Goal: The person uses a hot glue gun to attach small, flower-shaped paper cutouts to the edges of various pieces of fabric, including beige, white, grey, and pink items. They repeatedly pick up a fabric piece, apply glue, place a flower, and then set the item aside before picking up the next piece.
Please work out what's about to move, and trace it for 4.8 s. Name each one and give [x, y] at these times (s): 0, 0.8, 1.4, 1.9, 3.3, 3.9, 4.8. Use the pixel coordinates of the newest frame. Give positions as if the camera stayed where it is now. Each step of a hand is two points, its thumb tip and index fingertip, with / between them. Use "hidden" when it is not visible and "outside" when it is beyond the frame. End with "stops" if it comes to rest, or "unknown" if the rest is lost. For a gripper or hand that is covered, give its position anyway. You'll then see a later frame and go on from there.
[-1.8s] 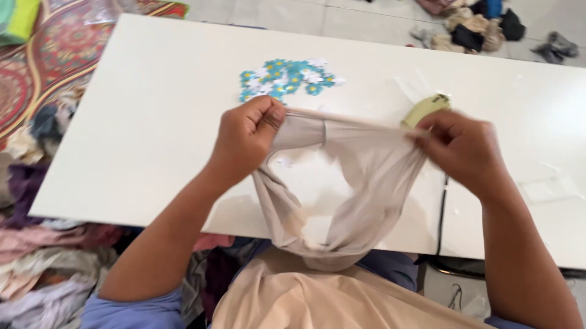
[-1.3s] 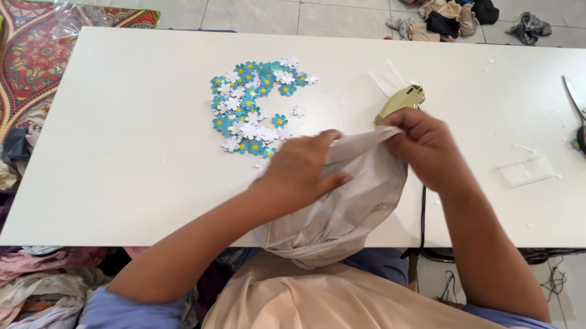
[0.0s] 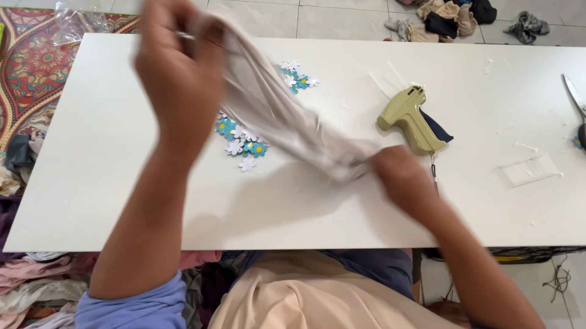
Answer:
beige underwear: [279, 114] [352, 141] [407, 173] [464, 159] [389, 215] [403, 214] [387, 210]
left hand: [216, 26]/[198, 29] [240, 57]/[238, 44] [386, 168]/[383, 158] [361, 188]/[357, 190] [336, 183]/[349, 165] stops
right hand: [383, 166]/[375, 165] [508, 172]/[490, 172] [446, 108]/[459, 109] outside [373, 189]/[371, 172] [349, 186]/[346, 182] [361, 185]/[358, 182]

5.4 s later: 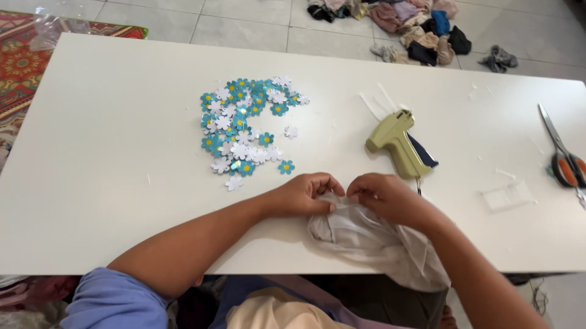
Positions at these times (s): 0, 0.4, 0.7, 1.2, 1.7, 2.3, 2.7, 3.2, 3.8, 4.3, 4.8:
beige underwear: [380, 239] [382, 217] [354, 202] [362, 219] [368, 219] [383, 217] [387, 222] [315, 209] [310, 209] [308, 207] [302, 207]
olive green tagging gun: [400, 143] [400, 143] [400, 143] [400, 143] [400, 143] [396, 135] [422, 138] [351, 189] [352, 196] [358, 199] [352, 211]
left hand: [336, 209]/[344, 193] [334, 196]/[336, 185] [331, 195]/[332, 181] [330, 192]/[335, 183] [334, 196]/[338, 185] [333, 185]/[338, 182] [325, 185]/[337, 176] [301, 171]/[305, 155] [299, 183]/[299, 174] [302, 184]/[301, 184] [294, 178]/[297, 177]
right hand: [353, 196]/[350, 194] [336, 168]/[327, 143] [334, 157]/[326, 140] [338, 176]/[326, 150] [335, 162]/[328, 153] [385, 161]/[421, 129] [427, 154]/[411, 135] [353, 195]/[327, 179] [349, 215]/[331, 188] [352, 221]/[331, 194] [336, 229]/[319, 211]

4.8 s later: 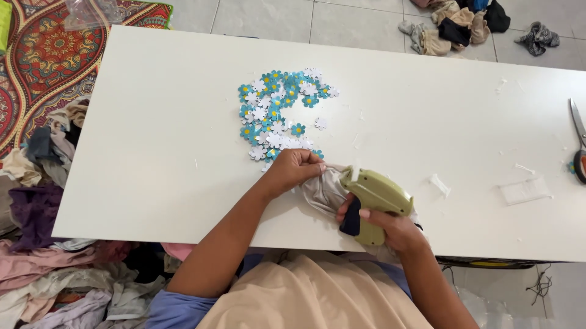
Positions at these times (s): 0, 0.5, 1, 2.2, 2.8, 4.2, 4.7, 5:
olive green tagging gun: [374, 201] [369, 204] [365, 201] [365, 196] stops
left hand: [322, 168]/[324, 167] [321, 170]/[325, 169] [330, 168]/[330, 168] [274, 131]/[277, 123] [294, 137]/[293, 136] [315, 155]/[319, 141] [318, 157]/[315, 152] [321, 160]/[318, 153]
right hand: [360, 217]/[345, 200] [358, 217]/[345, 205] [352, 208]/[339, 194] [351, 208]/[341, 192] [350, 206]/[338, 189] stops

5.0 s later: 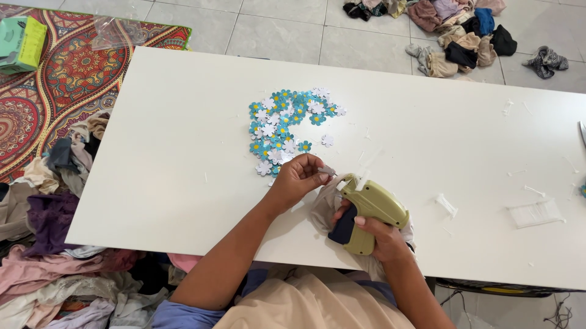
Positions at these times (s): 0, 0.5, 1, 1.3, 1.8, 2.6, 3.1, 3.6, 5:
beige underwear: [328, 207] [328, 206] [344, 214] [344, 215] [343, 217] [368, 226] [157, 149] hidden [80, 144]
olive green tagging gun: [368, 214] [368, 214] [366, 208] [366, 211] [367, 211] [422, 170] [430, 175] stops
left hand: [327, 176]/[324, 169] [329, 178]/[325, 172] [335, 185]/[336, 170] [333, 182]/[336, 175] [331, 182]/[336, 173] [337, 185]/[338, 177] outside unknown
right hand: [357, 222]/[342, 203] [358, 223]/[342, 203] [342, 212]/[336, 197] [340, 218]/[336, 206] [341, 216]/[337, 214] [413, 187]/[440, 170] [375, 200]/[385, 179] [305, 237]/[301, 218] [260, 294]/[252, 274]

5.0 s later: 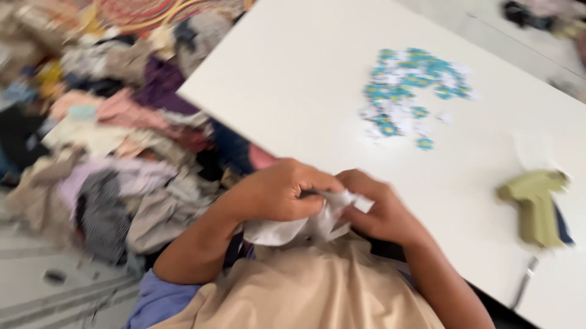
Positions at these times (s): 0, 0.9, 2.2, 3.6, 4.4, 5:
light grey underwear: [307, 219] [431, 200] [518, 181] [439, 223] [474, 201] [457, 194]
left hand: [321, 201]/[340, 194] [395, 195]/[391, 189] [417, 152]/[427, 148] [443, 192]/[457, 167] [412, 132]/[416, 140] [390, 142]/[398, 149]
right hand: [341, 211]/[341, 191] [475, 237]/[484, 231] outside [444, 198]/[472, 165] [557, 195]/[558, 185] [564, 185]/[561, 184]

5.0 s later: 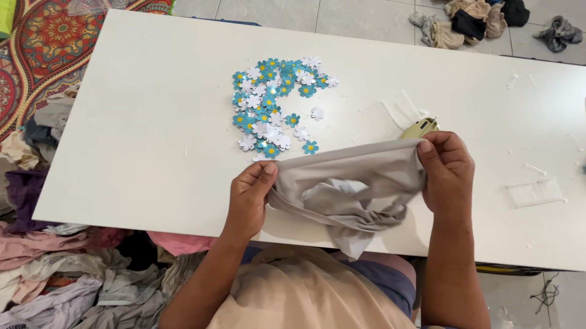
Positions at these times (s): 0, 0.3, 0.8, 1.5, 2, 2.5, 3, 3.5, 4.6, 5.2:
olive green tagging gun: [421, 131] [421, 131] [416, 147] [360, 236] [367, 244] [357, 234] [354, 231] [372, 215] [364, 178] [368, 174]
light grey underwear: [348, 190] [349, 203] [355, 201] [360, 197] [363, 196] [374, 194] [369, 195] [354, 187] [355, 183] [365, 179]
small paper flower cutout: [302, 133] [302, 133] [302, 133] [302, 133] [302, 133] [302, 133] [302, 133] [302, 133] [308, 135] [331, 145]
left hand: [269, 170]/[281, 171] [284, 175]/[296, 172] [298, 186]/[308, 179] [307, 181]/[313, 172] [305, 177]/[309, 173] [316, 184]/[316, 174] [322, 193]/[322, 175] [300, 156]/[301, 158] [301, 133]/[302, 130] [328, 146]/[326, 140]
right hand: [423, 141]/[422, 141] [400, 160]/[403, 157] [413, 162]/[434, 136] [361, 234]/[341, 207] [358, 241]/[340, 208] [348, 233]/[333, 205] [349, 232]/[337, 204] [354, 220]/[355, 190] [357, 201]/[360, 176] [347, 199]/[347, 182]

